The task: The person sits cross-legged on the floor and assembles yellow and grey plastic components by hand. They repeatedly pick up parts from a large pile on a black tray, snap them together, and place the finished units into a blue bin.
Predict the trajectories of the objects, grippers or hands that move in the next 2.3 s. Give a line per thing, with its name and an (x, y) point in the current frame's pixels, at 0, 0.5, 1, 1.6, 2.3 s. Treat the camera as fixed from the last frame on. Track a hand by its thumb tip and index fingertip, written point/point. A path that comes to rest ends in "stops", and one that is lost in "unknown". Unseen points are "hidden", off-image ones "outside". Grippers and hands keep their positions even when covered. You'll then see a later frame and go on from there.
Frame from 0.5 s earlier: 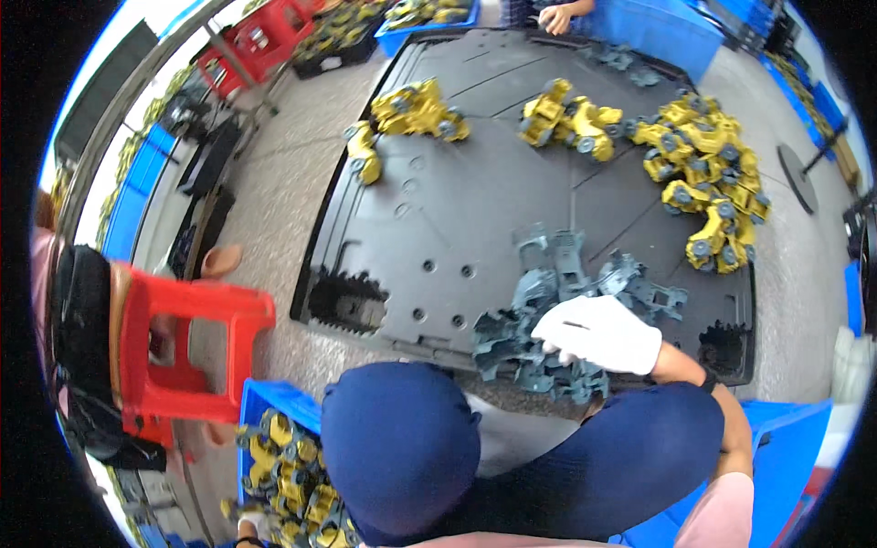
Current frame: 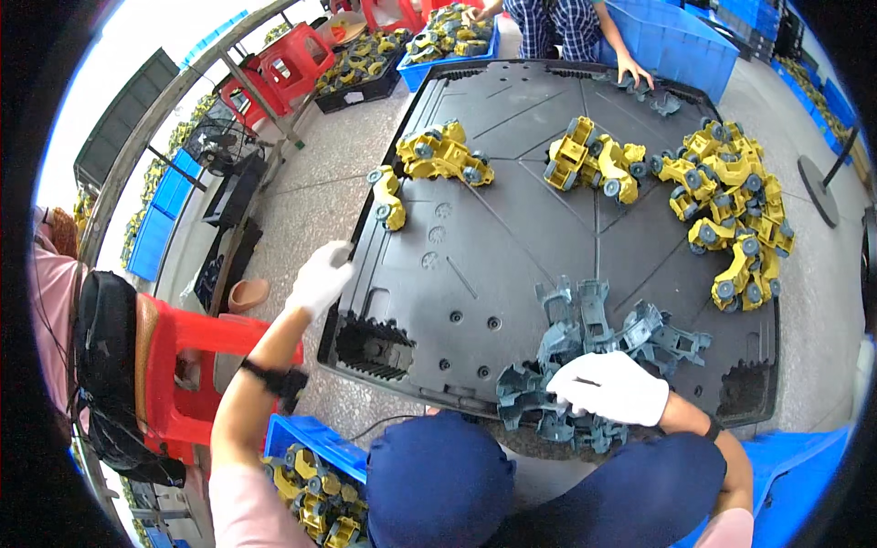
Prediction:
yellow toy truck body with grey wheels: (388, 197) (407, 217) (451, 287) (455, 327) (469, 327)
grey plastic cab part: (555, 300) (555, 300) (555, 300) (549, 284) (555, 276)
left hand: (348, 266)/(344, 252) (413, 228)/(409, 220) (462, 320)/(470, 289) (454, 326)/(476, 316) (471, 327)/(490, 315)
right hand: (563, 392)/(553, 389) (575, 380)/(564, 376) (609, 321)/(608, 307) (554, 291)/(556, 268) (559, 296)/(568, 264)

